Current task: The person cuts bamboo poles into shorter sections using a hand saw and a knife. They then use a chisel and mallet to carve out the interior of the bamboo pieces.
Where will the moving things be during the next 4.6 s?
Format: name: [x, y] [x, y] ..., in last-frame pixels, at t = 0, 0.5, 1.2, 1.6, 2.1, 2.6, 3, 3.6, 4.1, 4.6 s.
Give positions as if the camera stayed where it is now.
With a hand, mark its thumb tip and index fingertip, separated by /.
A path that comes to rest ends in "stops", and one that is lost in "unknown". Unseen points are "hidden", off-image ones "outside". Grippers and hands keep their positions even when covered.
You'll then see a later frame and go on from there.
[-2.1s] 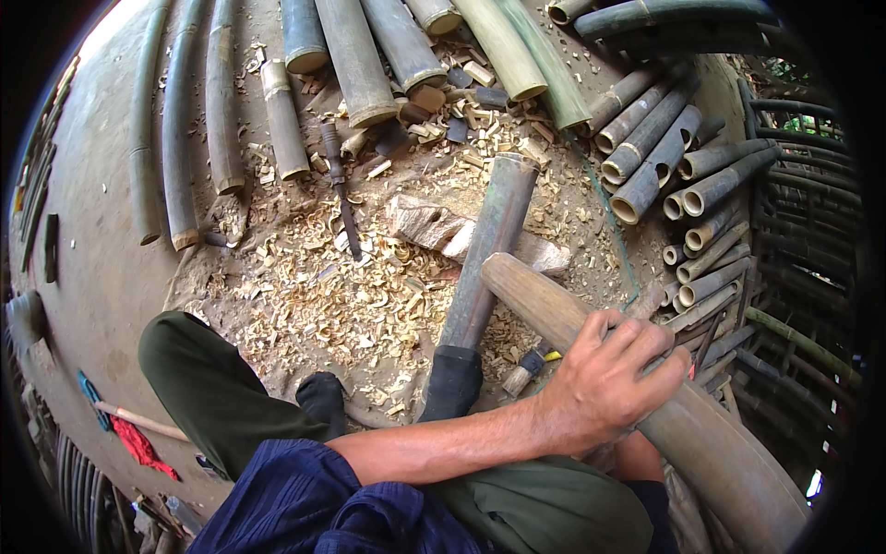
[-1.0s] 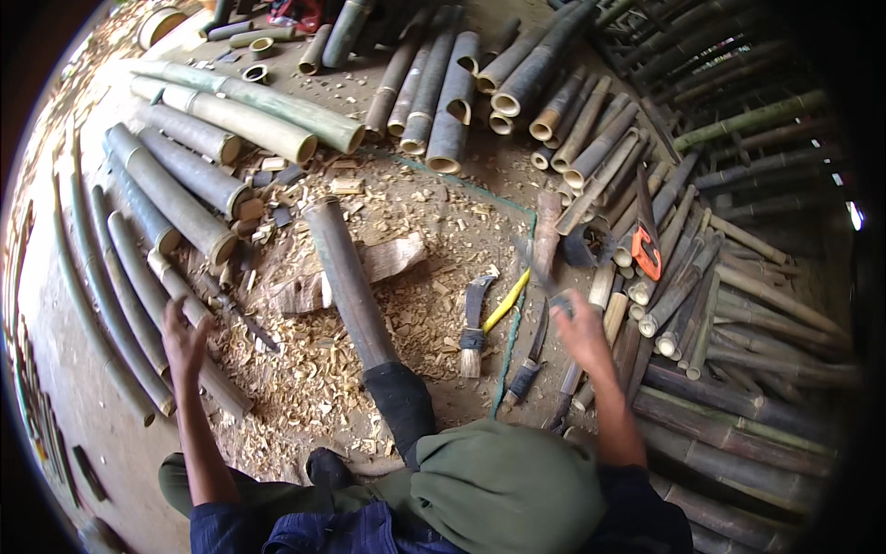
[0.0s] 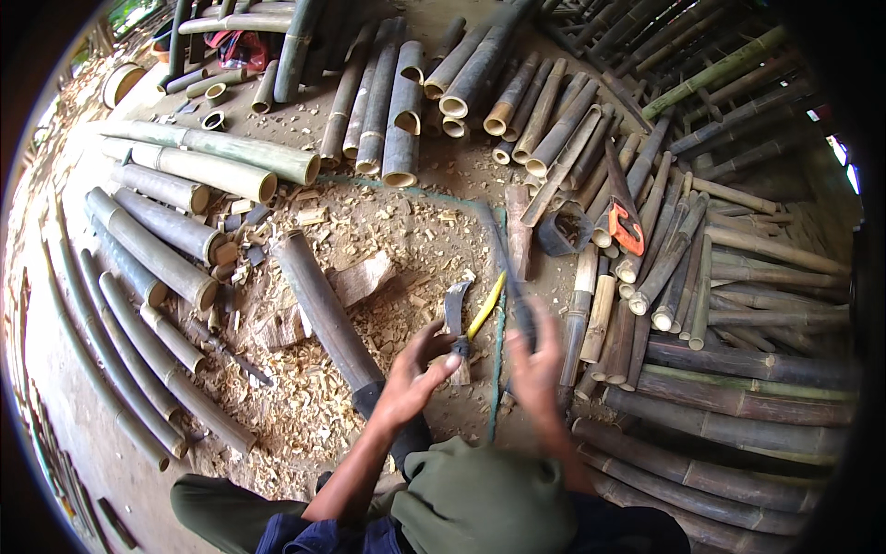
large dark-handled knife: [509, 277] [223, 330] [269, 298] [293, 306] [292, 309] [302, 305] [297, 309] [294, 312] [298, 310] [294, 316]
wooden club mallet: [519, 230] [525, 229] [430, 323] [466, 313] [437, 291] [338, 224] [290, 50] [303, 291] [306, 285] [300, 298]
left hand: [446, 358]/[436, 327] [247, 360]/[257, 357] [253, 321]/[246, 331] [277, 321]/[254, 333] [279, 323]/[254, 336] [281, 325]/[264, 335] [281, 326]/[262, 334] [288, 325]/[270, 333] [290, 325]/[272, 331] [284, 334]/[268, 343]
right hand: [516, 329]/[535, 293] [511, 255]/[536, 246] [448, 357]/[451, 335] [476, 341]/[462, 332] [445, 343]/[451, 302] [374, 297]/[368, 255] [289, 189]/[302, 122] [358, 287]/[352, 237] [357, 283]/[352, 240] [358, 311]/[349, 267]

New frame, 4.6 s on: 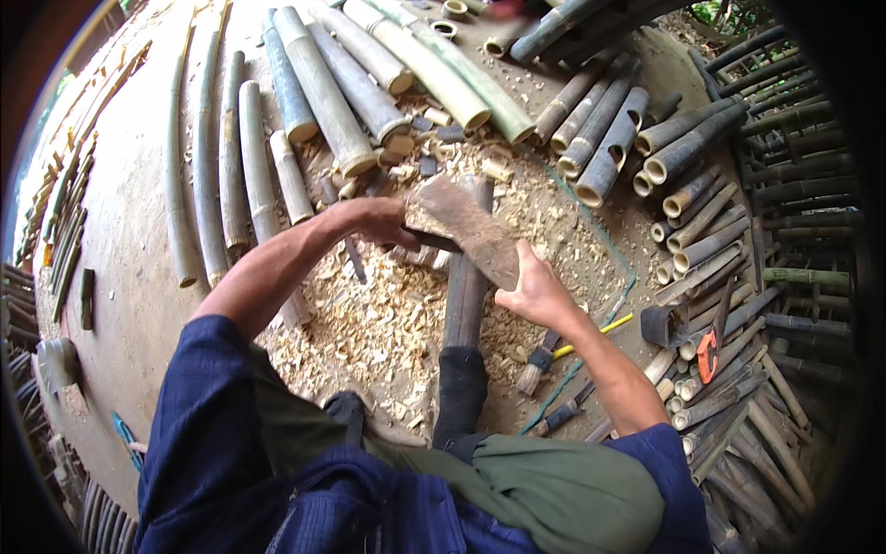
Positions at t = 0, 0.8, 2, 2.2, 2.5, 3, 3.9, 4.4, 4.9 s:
large dark-handled knife: [429, 240] [425, 294] [427, 290] [426, 289] [428, 288] [428, 285] [416, 279] [443, 227] [446, 241]
wooden club mallet: [473, 233] [595, 272] [494, 308] [467, 417] [476, 413] [464, 330] [480, 292] [589, 233] [570, 235]
left hand: [411, 249]/[386, 245] [393, 288]/[383, 280] [386, 285]/[382, 288] [387, 283]/[382, 286] [388, 281]/[383, 285] [389, 278]/[380, 281] [391, 275]/[384, 272] [426, 240]/[396, 237] [426, 245]/[390, 243]
right hand: [515, 278]/[526, 237] [586, 311]/[584, 297] [534, 301]/[527, 298] [517, 331]/[512, 328] [514, 327]/[511, 323] [516, 313]/[513, 306] [537, 278]/[531, 263] [579, 298]/[577, 266] [561, 293]/[572, 252]

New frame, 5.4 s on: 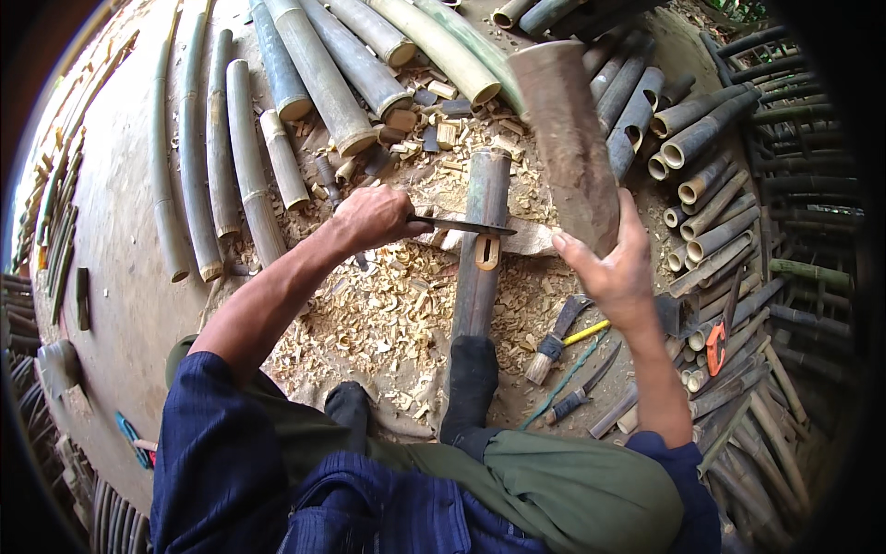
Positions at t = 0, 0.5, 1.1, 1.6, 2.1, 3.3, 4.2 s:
large dark-handled knife: [448, 224] [457, 226] [452, 230] [444, 233] [444, 260] [439, 271] [431, 265]
wooden club mallet: [572, 152] [575, 140] [501, 199] [491, 203] [590, 215] [502, 313] [494, 284]
left hand: [429, 232]/[393, 226] [435, 234]/[402, 227] [436, 240]/[400, 232] [425, 246]/[402, 248] [407, 259]/[394, 250] [392, 265]/[383, 268] [392, 263]/[381, 263]
right hand: [556, 240]/[579, 197] [535, 235]/[552, 194] [535, 258]/[542, 222] [525, 262]/[538, 217] [581, 267]/[574, 246] [555, 291]/[540, 275] [542, 273]/[532, 262]

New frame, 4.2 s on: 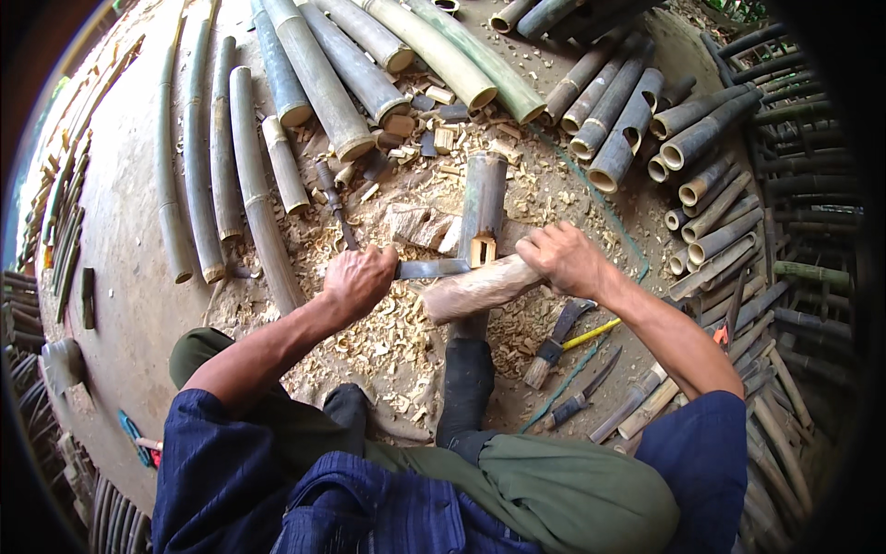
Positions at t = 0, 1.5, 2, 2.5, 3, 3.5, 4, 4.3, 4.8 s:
large dark-handled knife: [422, 269] [434, 231] [431, 234] [425, 239] [454, 235] [450, 238] [452, 239] [446, 239] [422, 272]
wooden club mallet: [485, 287] [540, 215] [481, 219] [475, 211] [565, 219] [587, 243] [549, 286] [562, 273] [558, 256]
left hand: [384, 267]/[373, 267] [405, 236]/[371, 232] [405, 239]/[372, 233] [401, 248]/[368, 243] [434, 244]/[397, 243] [429, 248]/[399, 244] [429, 248]/[399, 240] [427, 247]/[394, 243] [388, 277]/[377, 264]
right hand: [532, 275]/[522, 264] [532, 288]/[552, 240] [505, 270]/[520, 232] [506, 261]/[517, 226] [556, 269]/[571, 228] [548, 300]/[580, 265] [548, 321]/[571, 289] [545, 322]/[572, 284] [551, 304]/[572, 263]

